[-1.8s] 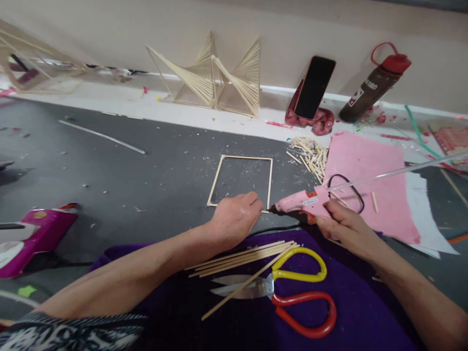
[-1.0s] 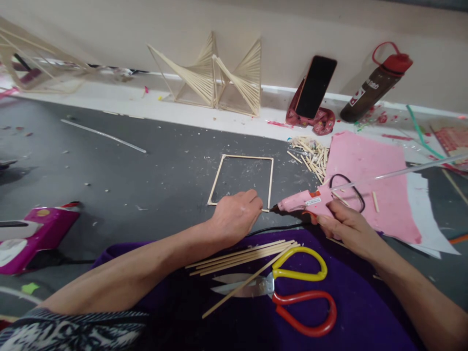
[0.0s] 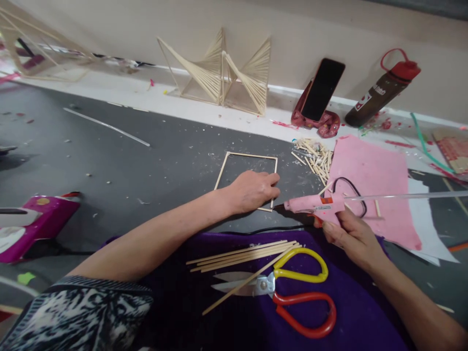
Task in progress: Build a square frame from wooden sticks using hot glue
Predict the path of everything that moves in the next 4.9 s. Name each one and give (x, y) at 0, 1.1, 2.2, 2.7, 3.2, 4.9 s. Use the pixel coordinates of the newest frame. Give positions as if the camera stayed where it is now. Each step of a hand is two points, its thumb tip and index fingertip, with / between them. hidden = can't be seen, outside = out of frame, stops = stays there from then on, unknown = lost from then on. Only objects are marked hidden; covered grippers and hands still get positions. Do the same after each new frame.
pink hot glue gun: (320, 206) (319, 214) (320, 214) (320, 213) (323, 207) (398, 181)
right hand: (325, 225)/(320, 223) (322, 233)/(319, 227) (322, 233)/(320, 228) (323, 232)/(319, 228) (325, 229)/(320, 222) (405, 183)/(417, 191)

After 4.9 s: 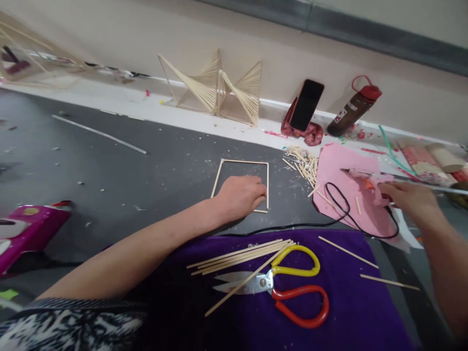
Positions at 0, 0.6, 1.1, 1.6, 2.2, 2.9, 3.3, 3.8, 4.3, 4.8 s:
left hand: (265, 198)/(261, 198) (263, 211)/(257, 211) (265, 209)/(258, 210) (264, 207)/(258, 208) (265, 207)/(258, 208) (263, 211)/(257, 208) stops
right hand: (378, 184)/(388, 191) (274, 197)/(266, 196) (271, 200)/(265, 199) (271, 199)/(265, 199) (271, 200)/(265, 200) (274, 200)/(264, 195) (274, 200)/(266, 194) (274, 214)/(266, 211) (277, 221)/(268, 218) (277, 222)/(269, 217)

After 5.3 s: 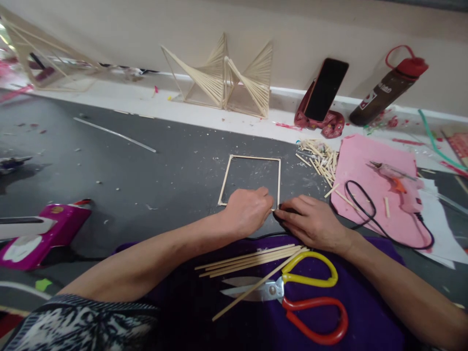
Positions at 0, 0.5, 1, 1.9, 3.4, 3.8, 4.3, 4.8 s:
left hand: (272, 208)/(264, 208) (272, 209)/(265, 209) (271, 210)/(265, 209) (272, 209)/(265, 209) (272, 209)/(266, 209) (273, 209)/(266, 208) (274, 211)/(279, 203) (276, 210)/(279, 206)
right hand: (286, 224)/(276, 215) (291, 222)/(281, 215) (289, 219)/(281, 210) (289, 220)/(279, 215) (290, 213)/(278, 209) (288, 214)/(276, 210) (290, 214)/(275, 210) (296, 215)/(287, 212)

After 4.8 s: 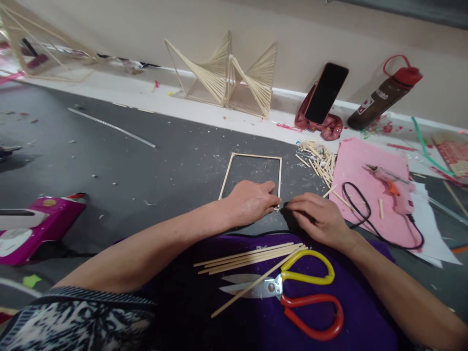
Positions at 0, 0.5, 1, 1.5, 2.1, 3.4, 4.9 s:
left hand: (276, 209)/(279, 205) (274, 208)/(279, 203) (277, 207)/(275, 206) (276, 205)/(281, 204) (277, 206)/(279, 205) (245, 157)/(244, 158) (235, 151)/(237, 152)
right hand: (296, 214)/(287, 210) (292, 209)/(294, 211) (291, 208)/(292, 211) (294, 206)/(289, 208) (294, 207)/(288, 207) (300, 204)/(304, 206) (311, 162)/(308, 153)

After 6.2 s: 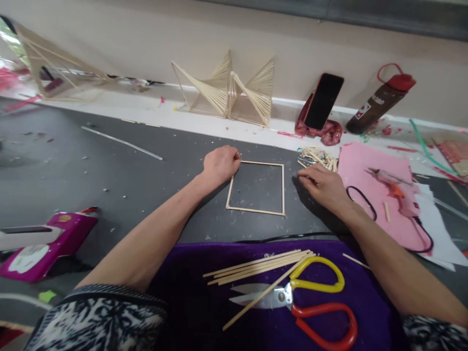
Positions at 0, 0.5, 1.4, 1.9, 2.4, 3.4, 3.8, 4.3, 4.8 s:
pink hot glue gun: (399, 187) (399, 187) (399, 187) (399, 187) (405, 190) (358, 202) (340, 207) (332, 214) (328, 216)
right hand: (302, 179)/(297, 177) (296, 188)/(296, 190) (285, 213)/(281, 216) (286, 212)/(281, 215) (390, 179)/(381, 179) unknown

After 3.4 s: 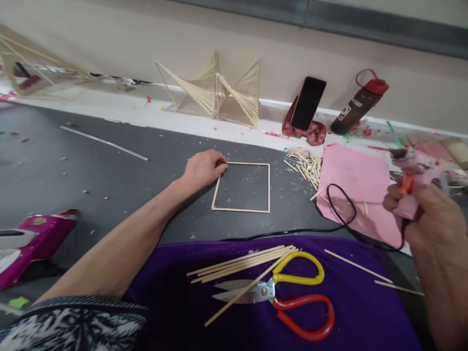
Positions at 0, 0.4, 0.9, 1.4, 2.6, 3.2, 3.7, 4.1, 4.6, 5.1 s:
pink hot glue gun: (338, 199) (321, 204) (313, 212) (309, 213) (382, 189) (373, 189) stops
short wooden stick: (316, 195) (316, 195) (316, 195) (316, 195) (316, 195) (312, 194) (283, 203) (277, 211) stops

